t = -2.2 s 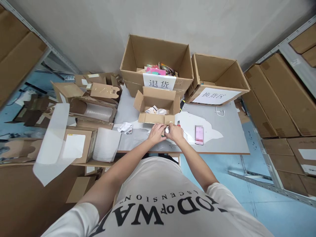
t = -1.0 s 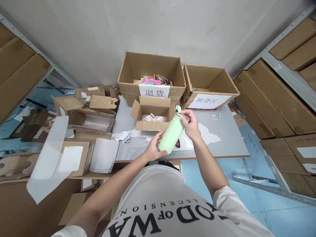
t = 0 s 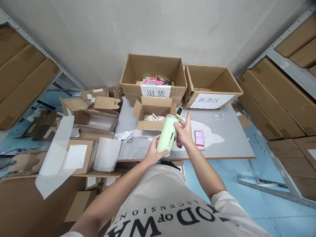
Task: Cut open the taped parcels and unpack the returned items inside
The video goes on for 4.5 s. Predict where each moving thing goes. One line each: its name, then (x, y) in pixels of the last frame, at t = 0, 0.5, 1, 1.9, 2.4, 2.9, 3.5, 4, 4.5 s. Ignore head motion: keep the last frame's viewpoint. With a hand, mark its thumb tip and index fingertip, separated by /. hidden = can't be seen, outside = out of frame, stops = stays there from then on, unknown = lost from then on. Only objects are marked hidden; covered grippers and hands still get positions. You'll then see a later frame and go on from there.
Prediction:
light green bottle: (168, 135) (169, 138) (170, 135) (171, 134) (171, 136) (178, 127) (186, 131) (170, 133) (169, 138)
left hand: (169, 152)/(163, 136) (164, 151)/(167, 142) (167, 152)/(163, 138) (166, 149)/(166, 140) (163, 149)/(166, 140) (161, 140)/(162, 133) (169, 134)/(169, 132) (167, 127)/(168, 129) (165, 126)/(165, 128)
right hand: (175, 123)/(190, 112) (179, 123)/(174, 115) (177, 121)/(177, 115) (180, 121)/(178, 114) (182, 124)/(182, 120) (191, 124)/(196, 116) (197, 134)/(203, 125) (176, 139)/(175, 131) (171, 144)/(168, 133)

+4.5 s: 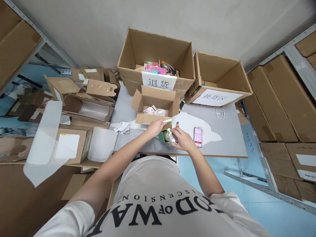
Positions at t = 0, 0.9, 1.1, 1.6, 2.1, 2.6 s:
left hand: (166, 123)/(166, 124) (166, 123)/(166, 124) (162, 129)/(162, 124) (165, 142)/(168, 136) (164, 140)/(167, 138) (162, 141)/(164, 138)
right hand: (171, 143)/(169, 131) (166, 143)/(163, 133) (166, 142)/(164, 132) (170, 141)/(173, 132) (170, 137)/(167, 131) (167, 145)/(168, 138)

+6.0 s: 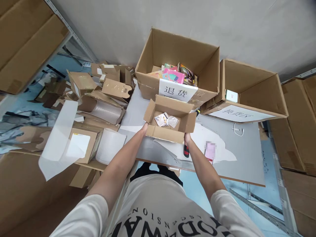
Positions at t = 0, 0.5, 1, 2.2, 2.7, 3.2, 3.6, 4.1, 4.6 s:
opened cardboard shipping box: (169, 121) (160, 124) (50, 51) (105, 68) stops
left hand: (151, 121)/(156, 125) (141, 126)/(146, 129) unknown

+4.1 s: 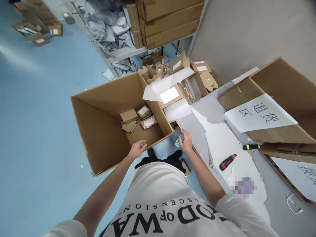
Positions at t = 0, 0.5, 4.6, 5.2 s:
left hand: (147, 145)/(146, 143) (113, 130)/(112, 128) (140, 125)/(139, 128) (142, 129)/(136, 125)
right hand: (180, 137)/(180, 131) (148, 120)/(152, 112) (149, 121)/(151, 120) (148, 117)/(151, 119)

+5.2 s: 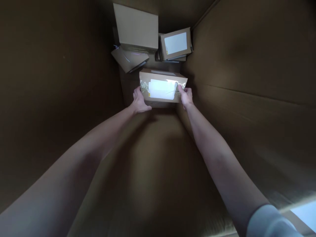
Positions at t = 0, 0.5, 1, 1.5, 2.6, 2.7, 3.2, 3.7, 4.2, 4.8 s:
taped cardboard parcel with white labels: (162, 87) (158, 100) hidden hidden outside outside outside outside outside outside
left hand: (151, 109)/(142, 87) (131, 126)/(126, 97) unknown
right hand: (179, 86)/(182, 89) (186, 108)/(190, 104) unknown

